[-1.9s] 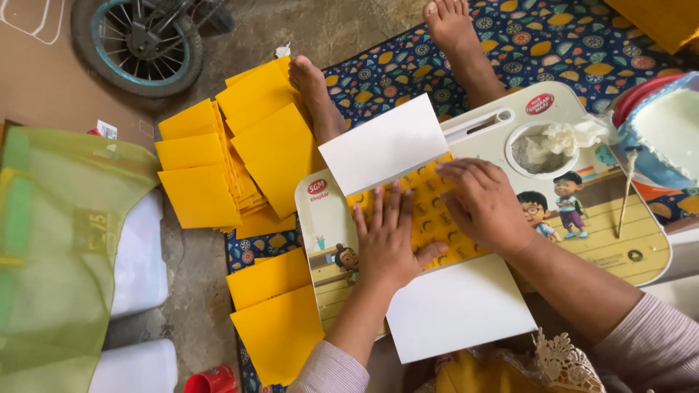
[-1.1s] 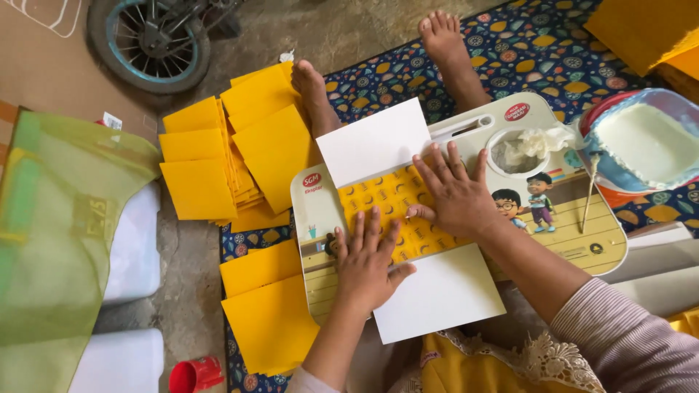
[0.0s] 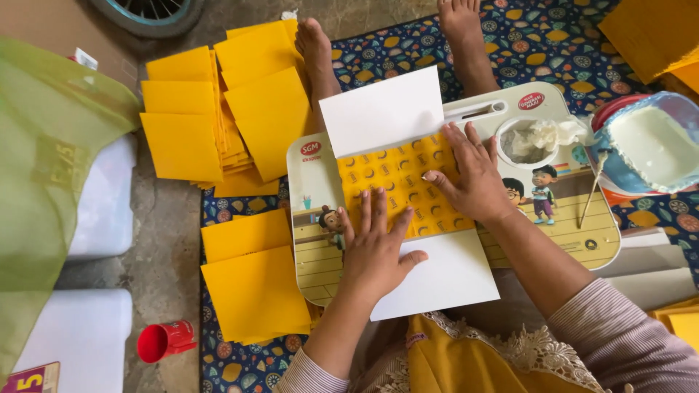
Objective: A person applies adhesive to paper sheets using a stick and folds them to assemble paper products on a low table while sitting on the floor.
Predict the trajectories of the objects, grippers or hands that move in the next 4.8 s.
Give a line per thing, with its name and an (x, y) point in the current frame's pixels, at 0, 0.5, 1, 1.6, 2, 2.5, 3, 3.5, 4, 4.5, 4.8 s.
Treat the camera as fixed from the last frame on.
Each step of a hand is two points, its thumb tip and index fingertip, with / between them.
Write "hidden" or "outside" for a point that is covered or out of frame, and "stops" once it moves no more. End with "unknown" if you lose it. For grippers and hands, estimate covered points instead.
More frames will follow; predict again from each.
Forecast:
wooden glue stick: (591, 192) (591, 192) (591, 192) (591, 192) (591, 192) (672, 152) outside (683, 165) (629, 165) (533, 125) (448, 130)
yellow patterned paper sheet with white flaps: (406, 193) (396, 188) (393, 197) (391, 200) (388, 201) (391, 204) (391, 203) (392, 203) (390, 203) stops
left hand: (429, 249)/(409, 208) (424, 239)/(412, 204) (410, 189)/(403, 164) (409, 192)/(399, 173) (406, 198)/(398, 171) (407, 201)/(399, 171) (408, 200)/(401, 170) (408, 199)/(401, 170) (407, 197)/(401, 167) (408, 194)/(401, 165) (404, 191)/(398, 164)
right hand: (425, 176)/(445, 126) (415, 172)/(437, 126) (419, 174)/(431, 133) (635, 206)/(619, 199) (584, 224)/(579, 207) outside outside outside (689, 146)/outside (563, 140)/(573, 131) (476, 123)/(477, 113)

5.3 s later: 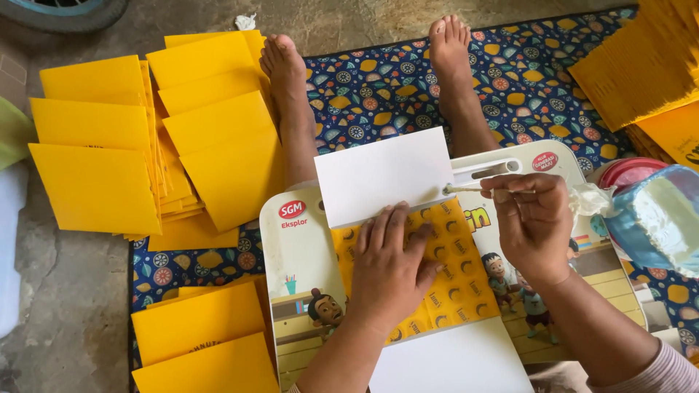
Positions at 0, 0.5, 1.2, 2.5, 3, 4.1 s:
wooden glue stick: (481, 189) (475, 189) (451, 131) (455, 158) (488, 123) (475, 147)
right hand: (501, 196)/(518, 189) (494, 197)/(507, 191) (463, 136)/(474, 129) (475, 171)/(481, 167) (508, 139)/(525, 139) (494, 151)/(502, 145)

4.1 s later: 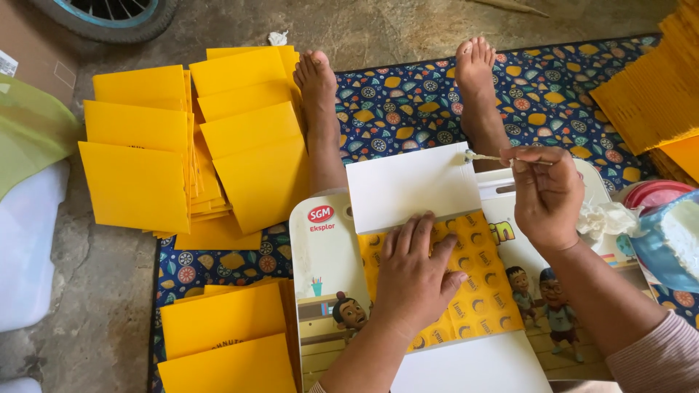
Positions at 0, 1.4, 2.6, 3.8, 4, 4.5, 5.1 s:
wooden glue stick: (500, 158) (509, 157) (384, 162) (493, 201) (482, 176) (493, 150) (500, 211)
right hand: (517, 163)/(527, 157) (534, 160)/(545, 155) (394, 161)/(391, 156) (517, 208)/(518, 203) (507, 179)/(509, 177) (521, 164)/(521, 159) (524, 224)/(525, 222)

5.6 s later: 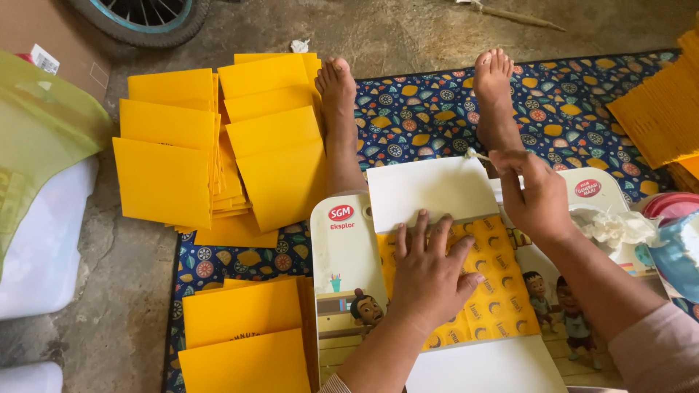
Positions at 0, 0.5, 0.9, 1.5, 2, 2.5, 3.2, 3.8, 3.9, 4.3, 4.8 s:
wooden glue stick: (489, 159) (456, 197) (400, 221) (400, 222) (400, 223) (403, 221) (401, 220) (397, 223) (397, 222) (388, 206) (387, 161)
right hand: (507, 170)/(504, 159) (483, 206)/(486, 206) (431, 227)/(418, 230) (425, 226)/(413, 229) (425, 227)/(414, 229) (430, 224)/(419, 226) (435, 221)/(423, 221) (424, 223)/(414, 223) (422, 221)/(412, 222) (410, 202)/(403, 204) (404, 166)/(396, 164)

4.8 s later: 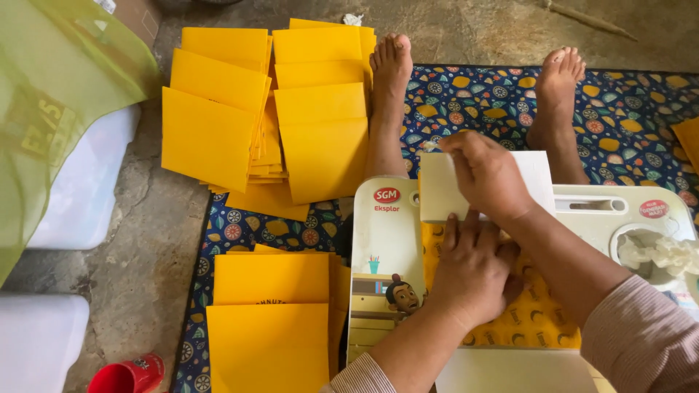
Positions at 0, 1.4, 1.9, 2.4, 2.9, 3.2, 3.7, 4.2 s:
wooden glue stick: (441, 144) (451, 160) (440, 196) (441, 161) (491, 157) (568, 168) outside outside
left hand: (515, 274)/(512, 241) (518, 271)/(518, 226) (522, 272)/(513, 226) (518, 264)/(513, 230) (517, 274)/(520, 239) (530, 275)/(524, 239) (518, 259)/(517, 236) (529, 261)/(530, 234)
right hand: (458, 151)/(451, 148) (474, 177)/(472, 173) (467, 204)/(461, 199) (463, 168)/(461, 166) (513, 160)/(513, 166) (601, 178)/(599, 172) outside outside

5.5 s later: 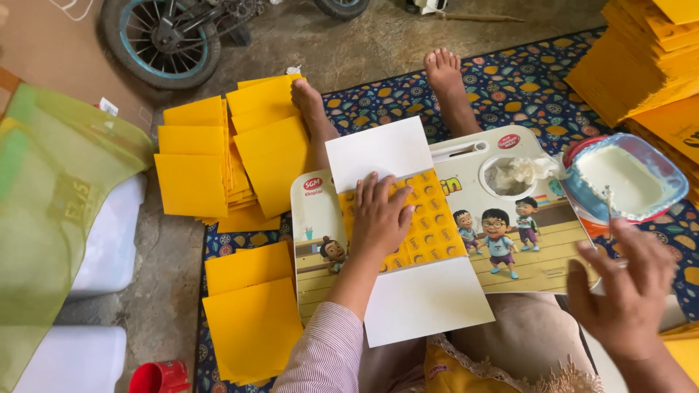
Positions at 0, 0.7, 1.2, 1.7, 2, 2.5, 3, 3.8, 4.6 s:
left hand: (410, 204)/(407, 187) (407, 237)/(405, 208) (411, 254)/(405, 229) (399, 246)/(401, 234) (367, 192)/(371, 173) (378, 205)/(374, 178) (384, 209)/(374, 176) (387, 205)/(386, 176) (361, 203)/(327, 177)
right hand: (579, 255)/(579, 241) (445, 99)/(421, 110) (394, 169)/(395, 168) (388, 192)/(390, 187) (390, 198)/(391, 192) (401, 217)/(391, 197) (377, 206)/(381, 162) (374, 219)/(375, 159) (503, 144)/(465, 129)

